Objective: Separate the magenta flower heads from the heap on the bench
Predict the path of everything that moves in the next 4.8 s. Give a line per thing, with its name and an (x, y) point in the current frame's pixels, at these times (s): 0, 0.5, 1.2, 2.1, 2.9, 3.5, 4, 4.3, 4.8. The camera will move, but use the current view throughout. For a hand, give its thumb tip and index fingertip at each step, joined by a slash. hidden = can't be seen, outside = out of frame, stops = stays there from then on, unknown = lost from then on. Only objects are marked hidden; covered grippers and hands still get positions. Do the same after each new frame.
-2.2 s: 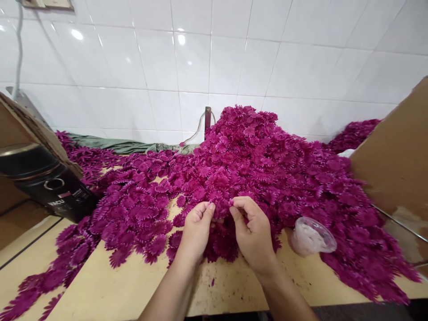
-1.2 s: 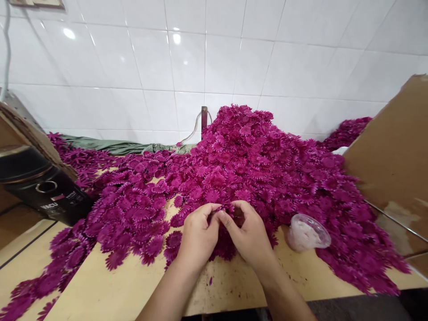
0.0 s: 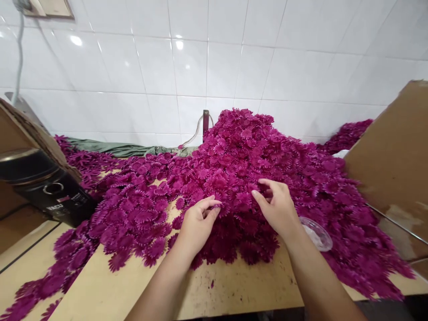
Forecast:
left hand: (216, 207)/(219, 204) (219, 202)/(214, 218) (220, 214)/(214, 218) (220, 212)/(214, 224) (220, 215)/(224, 216) (218, 210)/(221, 208) (214, 206)/(212, 213) (209, 202)/(207, 208) (208, 204)/(207, 208)
right hand: (253, 190)/(259, 187) (220, 215)/(224, 210) (255, 184)/(256, 176) (228, 205)/(221, 203) (219, 210)/(220, 209) (228, 205)/(225, 206) (227, 206)/(225, 213) (229, 202)/(229, 209) (226, 206)/(228, 213)

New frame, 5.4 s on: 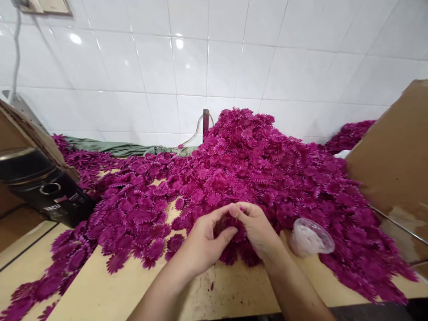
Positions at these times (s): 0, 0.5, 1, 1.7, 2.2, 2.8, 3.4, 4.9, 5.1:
stack of magenta flower heads: hidden hidden (226, 207) (219, 206) (231, 218) (219, 216) (231, 217) (230, 223) (232, 225)
left hand: (231, 224)/(233, 207) (220, 213)/(216, 192) (217, 214)/(213, 192) (215, 202)/(216, 204) (202, 205)/(206, 189) (218, 206)/(216, 208) (217, 209)/(220, 203) (217, 201)/(214, 200) (220, 200)/(216, 198)
right hand: (229, 204)/(238, 220) (235, 198)/(237, 187) (227, 204)/(224, 205) (217, 211)/(222, 220) (228, 213)/(227, 216) (217, 217)/(218, 224) (233, 211)/(238, 228) (224, 225)/(221, 228) (223, 227)/(221, 227)

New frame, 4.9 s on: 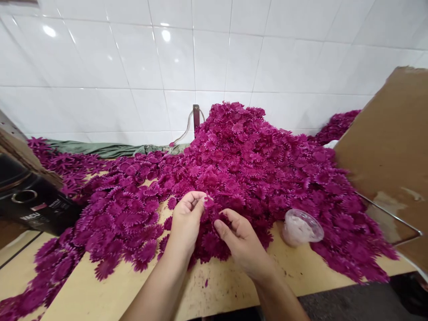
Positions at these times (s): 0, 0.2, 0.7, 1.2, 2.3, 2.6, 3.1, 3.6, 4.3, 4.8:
stack of magenta flower heads: (221, 219) (224, 222) (238, 223) (227, 211) (228, 227) (235, 222) (231, 209) (237, 214) (221, 206) (241, 223)
left hand: (209, 198)/(206, 197) (212, 197)/(207, 196) (197, 194)/(197, 180) (221, 208)/(222, 211) (208, 195)/(209, 199) (212, 201)/(211, 186) (228, 209)/(230, 212) (209, 196)/(209, 188) (220, 197)/(220, 198) (217, 191)/(211, 191)
right hand: (215, 222)/(213, 226) (215, 225)/(213, 225) (230, 226)/(228, 231) (224, 218)/(225, 225) (220, 226)/(224, 239) (228, 218)/(231, 229) (232, 211)/(230, 221) (229, 214)/(227, 216) (222, 215)/(227, 226) (235, 219)/(234, 228)

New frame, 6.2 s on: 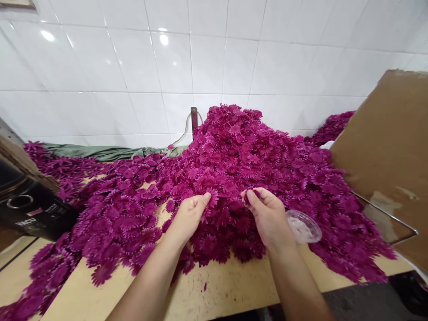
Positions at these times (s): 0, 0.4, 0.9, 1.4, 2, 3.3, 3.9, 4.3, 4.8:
magenta flower head: (212, 198) (224, 203) hidden hidden hidden hidden hidden hidden hidden
magenta flower head: hidden hidden hidden hidden (230, 195) (218, 189) (209, 203) hidden hidden
left hand: (216, 194)/(202, 213) (221, 197)/(206, 216) (224, 201)/(225, 191) (192, 176)/(190, 177) (230, 201)/(233, 198) (221, 192)/(216, 193) (215, 189)/(204, 207) (201, 188)/(204, 181) (166, 201)/(171, 196)
right hand: (241, 194)/(239, 198) (231, 198)/(230, 201) (230, 193)/(236, 208) (233, 203)/(232, 208) (234, 190)/(238, 205) (219, 198)/(218, 190) (233, 185)/(233, 190) (242, 187)/(236, 181) (235, 201)/(230, 200)

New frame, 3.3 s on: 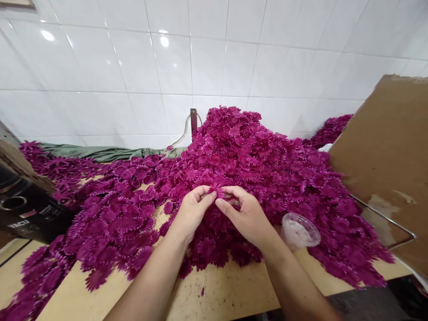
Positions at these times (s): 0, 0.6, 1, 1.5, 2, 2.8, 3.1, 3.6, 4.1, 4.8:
magenta flower head: (217, 192) (207, 206) hidden hidden hidden hidden hidden hidden hidden hidden
stack of magenta flower heads: hidden hidden hidden (167, 199) (196, 210) (228, 213) (231, 210) (239, 199) (232, 199) (245, 206)
left hand: (220, 194)/(214, 195) (214, 191)/(203, 209) (199, 190)/(203, 183) (164, 203)/(170, 197) (190, 204)/(192, 205) (230, 219)/(232, 204) (234, 214)/(238, 203) (237, 203)/(240, 198) (225, 187)/(228, 188) (245, 204)/(252, 195)
right hand: (218, 201)/(217, 192) (232, 188)/(232, 192) (241, 189)/(235, 183) (234, 203)/(229, 203) (200, 217)/(202, 202) (232, 206)/(229, 213) (234, 203)/(237, 218) (240, 200)/(240, 213) (234, 207)/(234, 213) (249, 196)/(246, 212)

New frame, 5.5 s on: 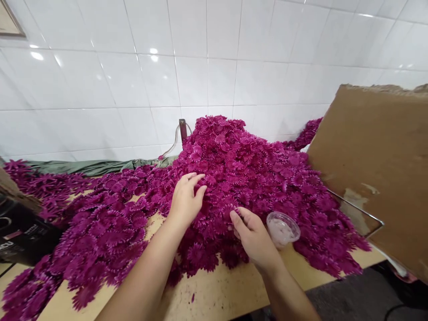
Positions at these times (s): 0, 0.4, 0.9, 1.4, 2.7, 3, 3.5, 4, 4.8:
stack of magenta flower heads: hidden (226, 214) (223, 207) (222, 211) (210, 215) (205, 219) (210, 216) (206, 216) (203, 216)
left hand: (202, 185)/(205, 177) (229, 214)/(234, 209) (220, 205)/(224, 202) (220, 202)/(216, 218) (206, 206)/(213, 218) (213, 214)/(213, 217) (209, 209)/(209, 226) (211, 217)/(210, 224) (209, 213)/(210, 217)
right hand: (230, 212)/(233, 226) (231, 205)/(226, 220) (236, 211)/(240, 197) (217, 219)/(211, 202) (214, 200)/(210, 206) (226, 189)/(223, 195) (209, 222)/(206, 216) (229, 180)/(227, 185) (217, 189)/(225, 197)

